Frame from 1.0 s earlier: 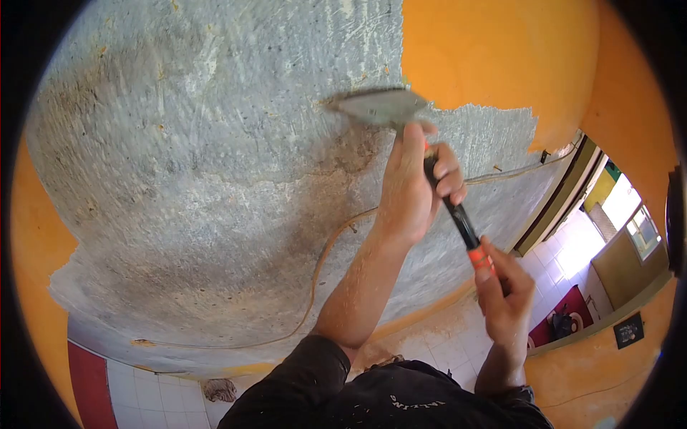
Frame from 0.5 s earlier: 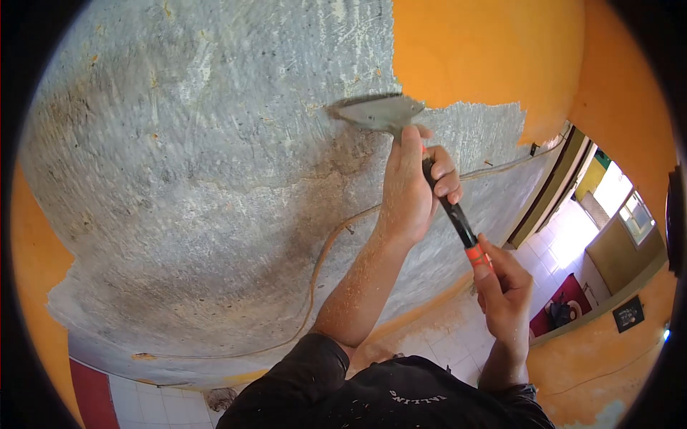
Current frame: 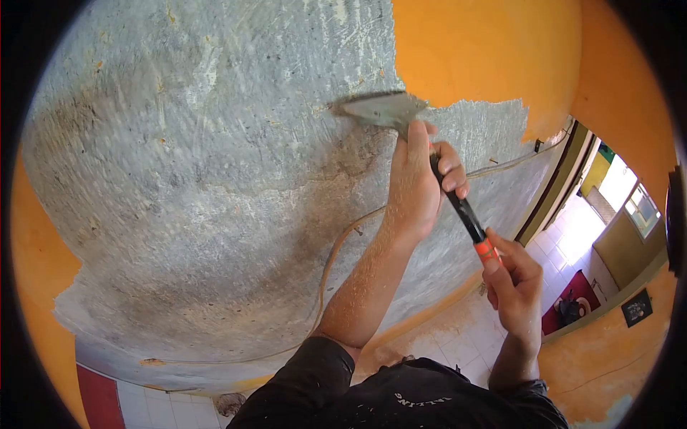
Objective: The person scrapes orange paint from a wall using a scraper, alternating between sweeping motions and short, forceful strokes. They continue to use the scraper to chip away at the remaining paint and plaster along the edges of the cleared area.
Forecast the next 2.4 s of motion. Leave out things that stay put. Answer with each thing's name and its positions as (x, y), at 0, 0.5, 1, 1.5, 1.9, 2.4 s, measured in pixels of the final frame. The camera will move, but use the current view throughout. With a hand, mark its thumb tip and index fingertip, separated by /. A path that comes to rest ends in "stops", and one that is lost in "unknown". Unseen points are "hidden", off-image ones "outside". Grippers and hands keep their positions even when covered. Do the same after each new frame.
metal scraper with black and orange handle: (436, 166) (440, 160) (438, 163) (444, 140) (445, 134) (440, 163)
left hand: (413, 121)/(437, 134) (415, 117)/(440, 127) (415, 114)/(440, 127) (417, 95)/(442, 107) (416, 86)/(442, 98) (417, 109)/(441, 120)
right hand: (488, 264)/(487, 236) (498, 258)/(495, 232) (494, 255)/(491, 229) (502, 245)/(497, 218) (505, 238)/(500, 211) (498, 253)/(493, 226)

